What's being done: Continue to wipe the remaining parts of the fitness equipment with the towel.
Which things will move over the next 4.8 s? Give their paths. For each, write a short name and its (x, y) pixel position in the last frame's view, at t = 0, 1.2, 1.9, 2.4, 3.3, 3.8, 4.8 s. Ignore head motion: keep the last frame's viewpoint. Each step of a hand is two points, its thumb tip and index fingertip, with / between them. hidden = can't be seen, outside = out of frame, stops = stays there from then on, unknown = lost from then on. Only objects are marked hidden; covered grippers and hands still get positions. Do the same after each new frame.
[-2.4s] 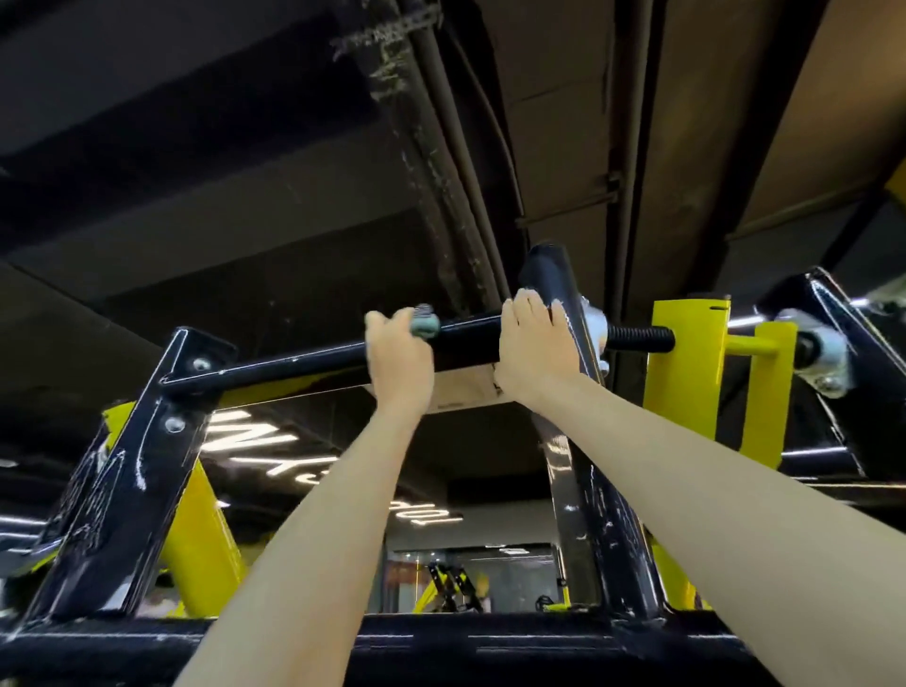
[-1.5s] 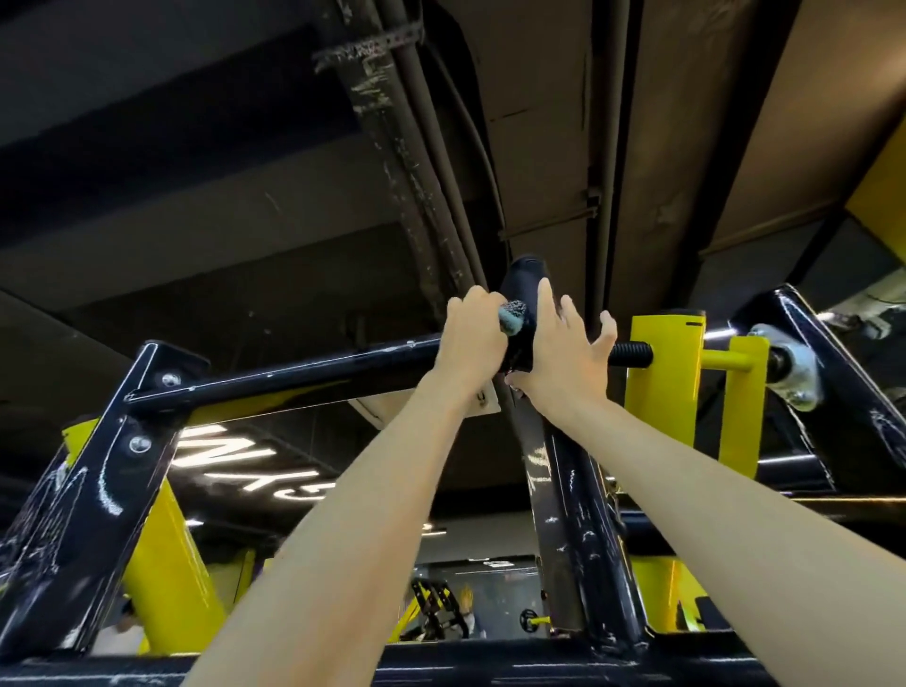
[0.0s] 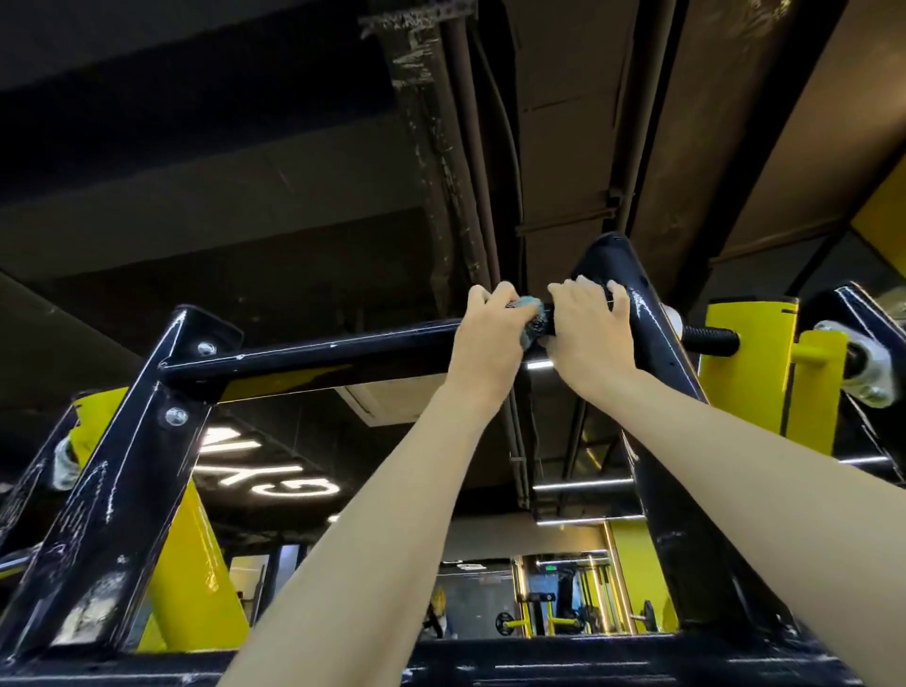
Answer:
small blue towel: (529, 319) (505, 311) (511, 307) (571, 304) (359, 347) (283, 346) (356, 347)
left hand: (516, 327)/(532, 297) (498, 309)/(505, 290) (501, 303)/(515, 290) (569, 314)/(577, 288) (350, 364)/(356, 329) (261, 358)/(276, 341) (342, 384)/(350, 337)
right hand: (543, 329)/(551, 283) (574, 323)/(570, 298) (562, 317)/(589, 227) (578, 302)/(595, 222) (490, 344)/(500, 287) (410, 369)/(412, 303) (376, 373)/(368, 318)

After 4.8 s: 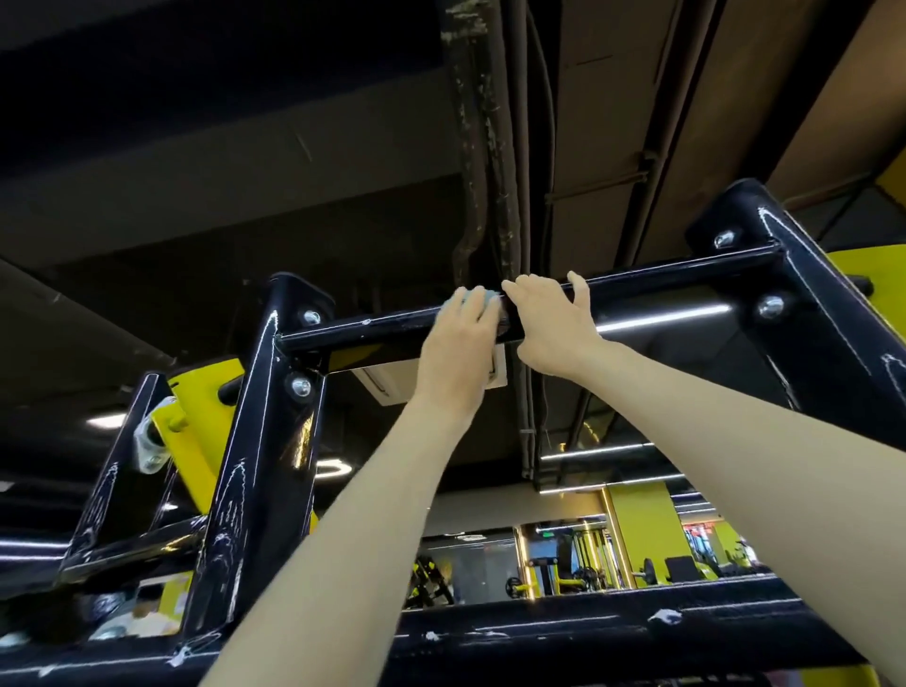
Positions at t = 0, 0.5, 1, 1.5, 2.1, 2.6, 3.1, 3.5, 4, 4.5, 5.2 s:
small blue towel: (494, 307) (386, 328) (328, 343) (399, 330) (357, 356) (324, 377) (390, 412) (399, 436) (412, 478) (343, 407) (359, 319)
left hand: (479, 347)/(488, 297) (375, 347)/(378, 310) (306, 349)/(320, 326) (379, 339)/(402, 310) (311, 323)/(315, 315) (315, 385)/(325, 354) (383, 419)/(397, 408) (383, 419)/(400, 417) (393, 425)/(403, 437) (336, 390)/(312, 382) (375, 341)/(359, 320)
right hand: (518, 333)/(503, 277) (505, 329)/(502, 278) (449, 336)/(442, 289) (448, 333)/(441, 290) (453, 339)/(442, 288) (445, 346)/(443, 292) (422, 394)/(397, 354) (418, 472)/(389, 415) (413, 473)/(419, 478) (457, 406)/(467, 403) (514, 324)/(509, 285)

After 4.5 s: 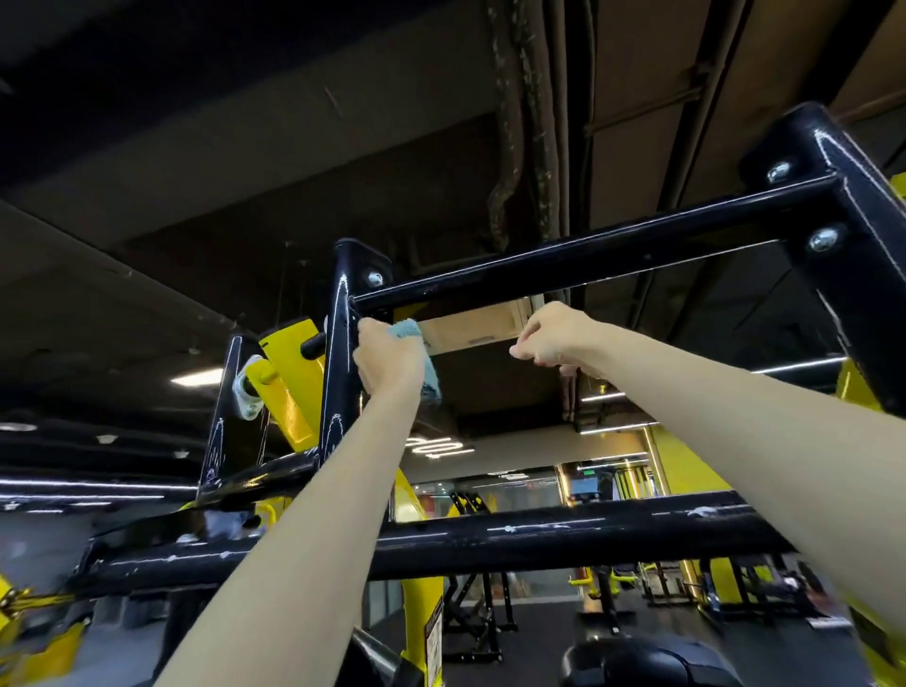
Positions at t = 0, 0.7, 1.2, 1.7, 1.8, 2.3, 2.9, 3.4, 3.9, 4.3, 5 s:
small blue towel: (416, 354) (422, 276) (447, 300) (421, 297) (419, 305) (381, 292) (498, 258) (654, 213) (830, 177) (632, 277) (89, 494)
left hand: (410, 340)/(388, 334) (438, 295)/(421, 277) (452, 315)/(433, 296) (429, 307)/(423, 303) (436, 320)/(426, 313) (392, 312)/(368, 300) (493, 286)/(488, 262) (634, 233)/(640, 201) (801, 188)/(802, 165) (607, 278)/(630, 258) (82, 476)/(107, 457)
right hand: (516, 349)/(523, 345) (563, 271)/(558, 235) (579, 292)/(566, 233) (569, 286)/(562, 241) (569, 289)/(559, 241) (555, 294)/(560, 240) (544, 292)/(545, 233) (752, 257)/(757, 231) (848, 281)/(832, 266) (740, 304)/(716, 283) (108, 470)/(121, 471)

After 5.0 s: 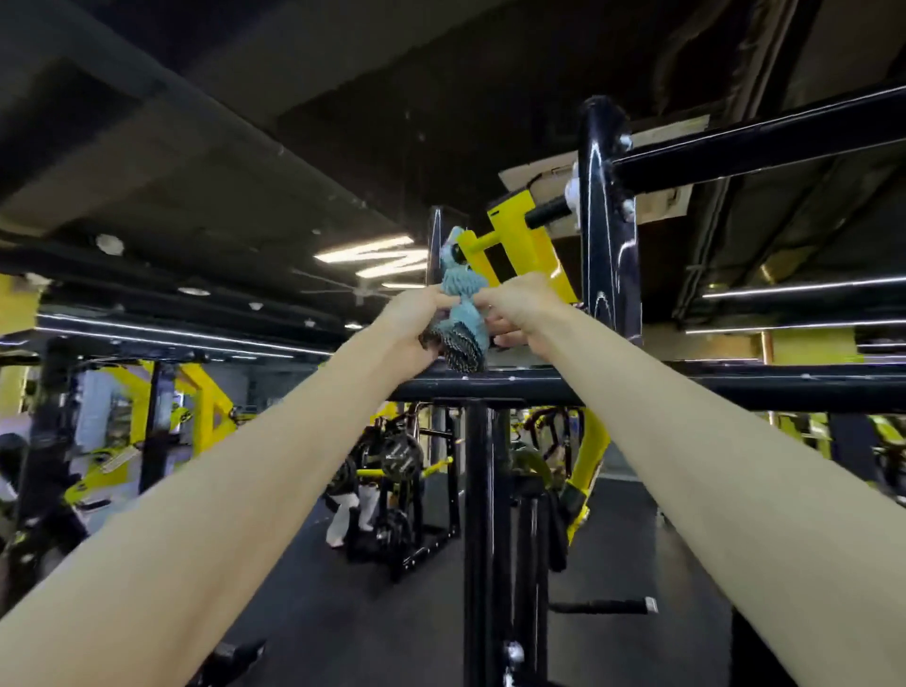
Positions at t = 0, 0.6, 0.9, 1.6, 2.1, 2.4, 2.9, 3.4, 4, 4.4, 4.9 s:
small blue towel: (462, 319) (501, 284) (566, 303) (572, 304) (571, 301) (570, 303) (524, 311) (489, 321) (498, 318) stops
left hand: (459, 305)/(472, 292) (498, 291)/(507, 281) (542, 305)/(570, 288) (546, 311)/(578, 294) (554, 321)/(569, 300) (552, 322)/(568, 299) (500, 328)/(523, 303) (467, 324)/(499, 311) (473, 314)/(504, 318) stops
right hand: (472, 302)/(476, 304) (586, 320)/(603, 270) (583, 325)/(593, 254) (578, 330)/(597, 253) (575, 326)/(631, 272) (576, 326)/(629, 276) (576, 327)/(570, 258) (516, 332)/(537, 294) (512, 331)/(536, 306) stops

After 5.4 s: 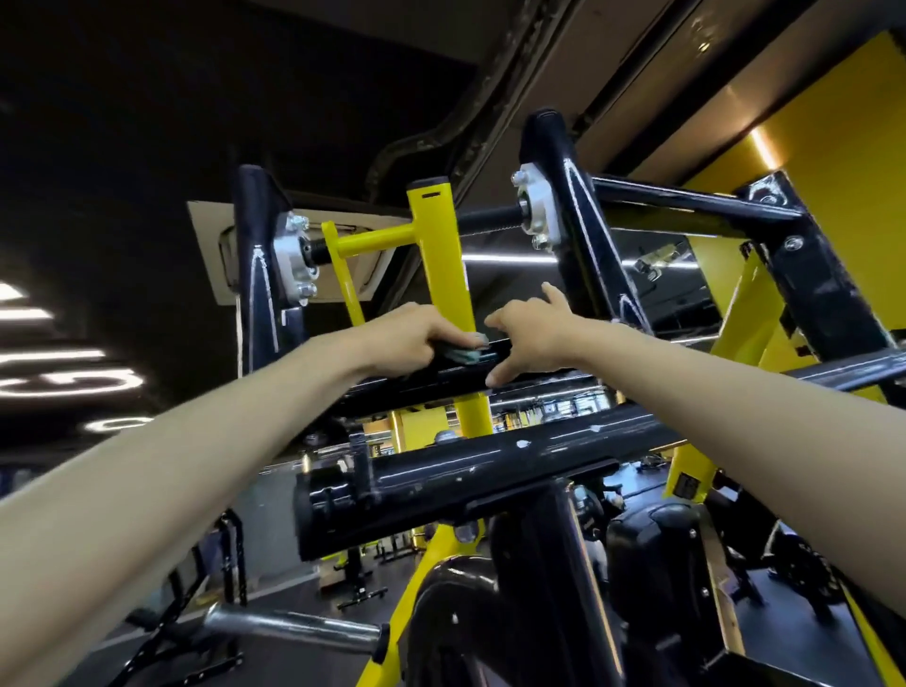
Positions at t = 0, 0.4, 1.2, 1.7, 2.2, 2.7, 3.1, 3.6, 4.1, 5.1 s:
small blue towel: (464, 348) (386, 367) (368, 375) (326, 387) (322, 388) (381, 374) (369, 379) (385, 374) (520, 336) (437, 365)
left hand: (415, 343)/(482, 337) (337, 388)/(398, 357) (318, 389)/(382, 365) (266, 400)/(331, 391) (267, 396)/(335, 382) (324, 371)/(391, 368) (310, 383)/(377, 375) (330, 374)/(396, 376) (511, 312)/(563, 328) (393, 373)/(444, 362)
right hand: (477, 377)/(488, 320) (408, 405)/(412, 355) (403, 405)/(404, 356) (404, 404)/(404, 353) (405, 402)/(407, 354) (404, 404)/(401, 339) (471, 379)/(466, 339) (478, 348)/(473, 312) (628, 300)/(578, 266) (536, 330)/(503, 315)

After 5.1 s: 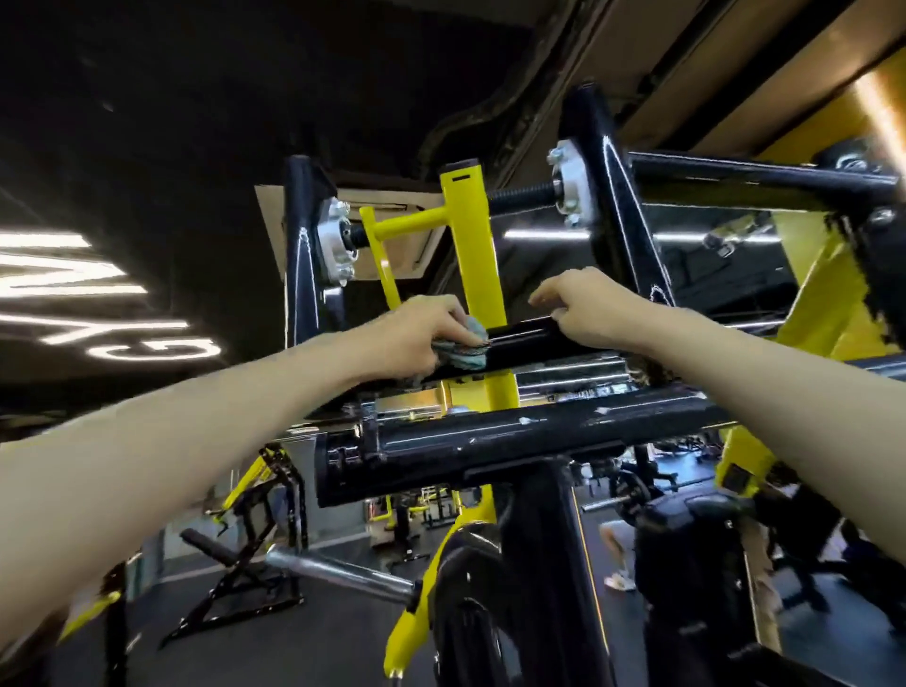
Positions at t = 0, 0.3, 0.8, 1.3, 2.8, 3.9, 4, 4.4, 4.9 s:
small blue towel: (464, 344) (598, 368) (513, 340) (418, 357) outside (394, 679) (407, 609) (495, 579) (482, 577)
left hand: (422, 351)/(471, 342) (562, 361)/(583, 372) (495, 379)/(506, 391) (379, 381)/(416, 388) outside (400, 666)/(388, 681) (403, 593)/(401, 617) (502, 620)/(493, 555) (486, 612)/(478, 564)
right hand: (561, 312)/(531, 298) (641, 310)/(591, 282) (601, 328)/(545, 290) (498, 359)/(457, 323) outside (443, 650)/(445, 643) (451, 613)/(467, 594) (498, 628)/(506, 588) (488, 631)/(507, 558)

